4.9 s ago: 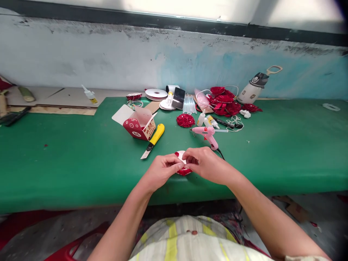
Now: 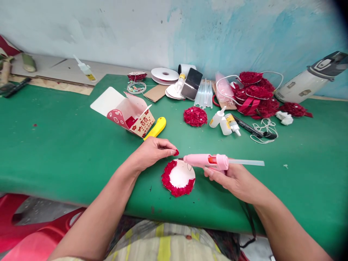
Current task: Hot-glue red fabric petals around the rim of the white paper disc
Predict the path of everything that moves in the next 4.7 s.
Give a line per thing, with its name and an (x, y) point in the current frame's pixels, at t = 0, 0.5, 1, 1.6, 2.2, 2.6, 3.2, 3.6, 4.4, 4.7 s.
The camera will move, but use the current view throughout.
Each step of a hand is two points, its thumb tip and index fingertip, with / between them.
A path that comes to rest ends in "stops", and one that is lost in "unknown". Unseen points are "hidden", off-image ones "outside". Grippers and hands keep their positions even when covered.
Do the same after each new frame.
pink hot glue gun: (209, 162) (214, 159) (214, 159) (215, 167) (215, 167) (215, 167) (210, 173) (205, 168) (203, 162) (203, 161)
right hand: (207, 170)/(206, 178) (209, 166)/(201, 171) (208, 168)/(203, 172) (208, 174)/(217, 180) (208, 175)/(218, 181) (208, 174)/(218, 181) (208, 180)/(220, 187) (205, 176)/(212, 183) (203, 171)/(204, 179) (202, 171)/(199, 176)

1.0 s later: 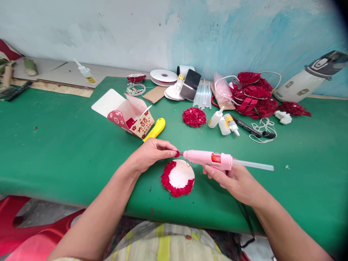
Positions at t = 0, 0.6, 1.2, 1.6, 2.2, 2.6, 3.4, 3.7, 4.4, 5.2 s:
pink hot glue gun: (212, 159) (213, 166) (213, 167) (213, 167) (208, 172) (203, 168) (202, 163) (202, 163) (203, 163) (204, 166)
red fabric petal: (177, 154) (175, 154) (175, 154) (175, 153) (172, 149) (175, 153) (175, 152) (176, 154) (178, 161) (178, 162)
left hand: (179, 155)/(179, 154) (177, 155)/(176, 154) (176, 154)/(176, 153) (176, 153)/(176, 153) (174, 149)/(173, 149) (177, 153)/(176, 154) (176, 151)/(175, 153) (176, 152)/(177, 154) (179, 158)/(178, 162) (177, 159)/(177, 162)
right hand: (206, 168)/(201, 172) (207, 174)/(215, 180) (207, 174)/(217, 181) (207, 174)/(217, 181) (207, 180)/(219, 186) (204, 176)/(211, 183) (202, 171)/(203, 179) (201, 171)/(198, 176) (203, 173)/(207, 183) (204, 175)/(212, 184)

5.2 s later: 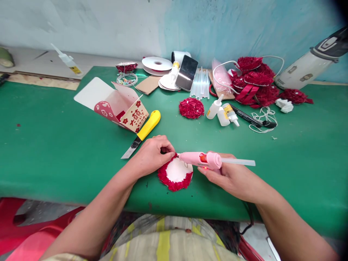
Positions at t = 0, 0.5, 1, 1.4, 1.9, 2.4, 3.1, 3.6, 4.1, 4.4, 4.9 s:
pink hot glue gun: (202, 159) (197, 167) (195, 171) (198, 170) (195, 174) (202, 171) (195, 174) (197, 171) (195, 174) (196, 174) (197, 170)
right hand: (202, 169)/(211, 177) (202, 175)/(210, 179) (200, 178)/(209, 183) (204, 178)/(210, 182) (200, 179)/(208, 185) (204, 178)/(212, 183) (201, 176)/(208, 184) (202, 176)/(206, 181) (201, 177)/(208, 185) (201, 177)/(208, 185) (204, 175)/(207, 180)

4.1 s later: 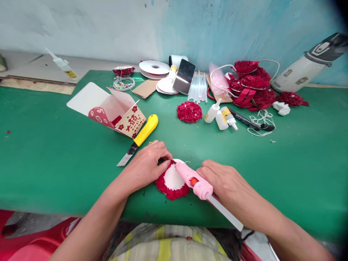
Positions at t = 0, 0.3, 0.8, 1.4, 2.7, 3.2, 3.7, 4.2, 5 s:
right hand: (200, 185)/(207, 194) (201, 185)/(208, 193) (203, 182)/(206, 187) (203, 186)/(205, 193) (200, 188)/(202, 196) (203, 187)/(203, 195) (202, 189)/(204, 195) (202, 187)/(202, 195) (204, 191)/(204, 198)

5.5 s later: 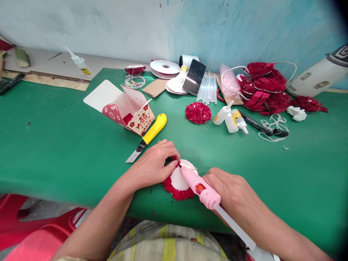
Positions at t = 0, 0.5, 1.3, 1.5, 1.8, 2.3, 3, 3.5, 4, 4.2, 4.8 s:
pink hot glue gun: (201, 188) (202, 186) (207, 181) (204, 182) (204, 182) (206, 182) (206, 182) (209, 180) (205, 179) (204, 181) (202, 184)
left hand: (175, 160)/(179, 164) (176, 160)/(180, 165) (176, 160)/(179, 165) (176, 160)/(179, 165) (176, 160)/(179, 165) (176, 160)/(179, 165) (176, 160)/(179, 165) (175, 160)/(179, 165) (175, 161)/(180, 165) (174, 159)/(179, 161) (170, 148)/(176, 145)
right hand: (210, 194)/(212, 201) (212, 193)/(213, 200) (209, 190)/(215, 195) (212, 190)/(215, 197) (211, 191)/(214, 197) (212, 191)/(216, 198) (211, 193)/(218, 198) (210, 186)/(217, 195) (206, 185)/(212, 193) (208, 189)/(213, 196) (213, 192)/(213, 199)

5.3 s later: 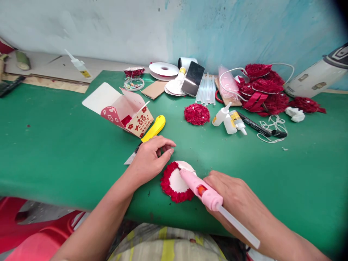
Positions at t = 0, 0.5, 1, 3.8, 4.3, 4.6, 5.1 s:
pink hot glue gun: (202, 190) (216, 187) (235, 163) (219, 168) (221, 167) (231, 152) (220, 153)
red fabric petal: hidden hidden hidden hidden (99, 95) (156, 124) (177, 118)
red and cream paper box: (127, 114) (127, 114) (127, 114) (114, 128) (109, 123) stops
left hand: (173, 150)/(176, 148) (171, 146)/(175, 146) (155, 140)/(153, 129) (111, 105)/(107, 103) (105, 95)/(106, 95) (163, 122)/(161, 124) (179, 116)/(182, 116)
right hand: (213, 197)/(212, 204) (213, 198)/(222, 207) (231, 168)/(219, 179) (220, 184)/(205, 174) (222, 182)/(202, 168) (220, 170)/(209, 152) (213, 163)/(206, 151)

